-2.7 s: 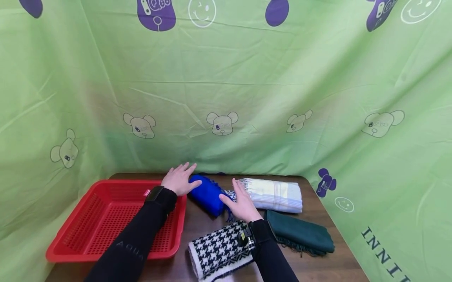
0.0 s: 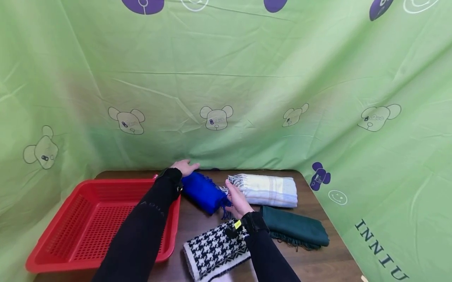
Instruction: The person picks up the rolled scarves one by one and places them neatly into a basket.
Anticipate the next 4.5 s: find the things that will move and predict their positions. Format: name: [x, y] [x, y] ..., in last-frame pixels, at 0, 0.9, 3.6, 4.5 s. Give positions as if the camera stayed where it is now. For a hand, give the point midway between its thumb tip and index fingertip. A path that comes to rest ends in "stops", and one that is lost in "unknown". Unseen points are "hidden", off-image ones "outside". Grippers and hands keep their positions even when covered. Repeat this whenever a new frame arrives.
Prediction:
right hand: [232, 183] [232, 184] [223, 185] [223, 189]

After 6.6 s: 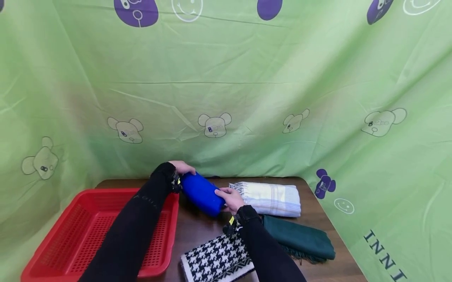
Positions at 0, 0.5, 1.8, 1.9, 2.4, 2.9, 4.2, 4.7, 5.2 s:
rolled royal blue scarf: [203, 193] [202, 190] [191, 186] [189, 186] [183, 187] [177, 188] [154, 193] [147, 195] [138, 200]
left hand: [195, 175] [196, 172] [181, 170] [180, 170] [173, 172] [166, 173] [141, 178] [133, 181] [124, 187]
right hand: [220, 192] [221, 188] [210, 182] [209, 182] [203, 182] [197, 182] [176, 184] [168, 186] [160, 190]

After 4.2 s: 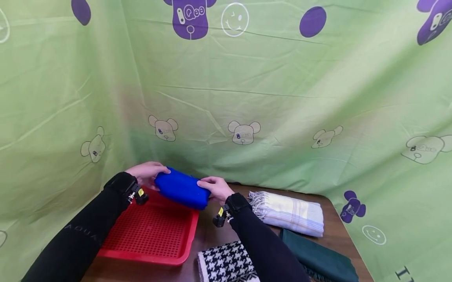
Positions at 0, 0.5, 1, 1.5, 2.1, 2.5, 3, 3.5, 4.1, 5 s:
rolled royal blue scarf: [182, 189] [175, 190] [167, 194] [161, 197] [157, 198] [156, 200] [156, 199] [155, 201] [156, 204] [158, 207]
left hand: [172, 174] [165, 176] [156, 180] [149, 184] [146, 187] [145, 189] [146, 190] [144, 191] [146, 194] [144, 200]
right hand: [202, 183] [195, 185] [187, 187] [181, 190] [178, 191] [176, 192] stops

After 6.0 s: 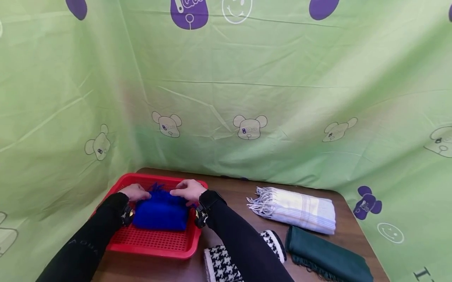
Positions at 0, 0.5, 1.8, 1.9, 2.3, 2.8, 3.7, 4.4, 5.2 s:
right hand: [176, 193] [177, 200] [179, 204] [179, 204] [177, 206] [177, 208] [177, 203] stops

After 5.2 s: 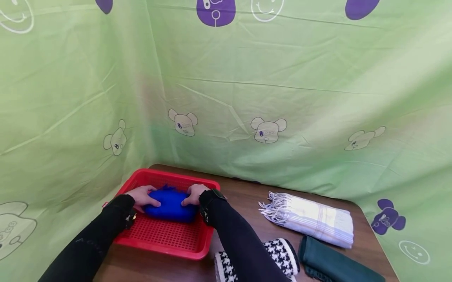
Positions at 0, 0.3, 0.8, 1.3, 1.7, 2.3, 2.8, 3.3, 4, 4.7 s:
rolled royal blue scarf: [171, 204] [171, 206] [178, 215] stops
left hand: [159, 199] [159, 199] [161, 187] [177, 178] [191, 178] [207, 177] [217, 180] [227, 187] [236, 203] [236, 212]
right hand: [189, 201] [190, 200] [196, 191] [210, 185] [219, 182] [233, 184] [245, 186] [254, 190] [264, 201] [272, 211]

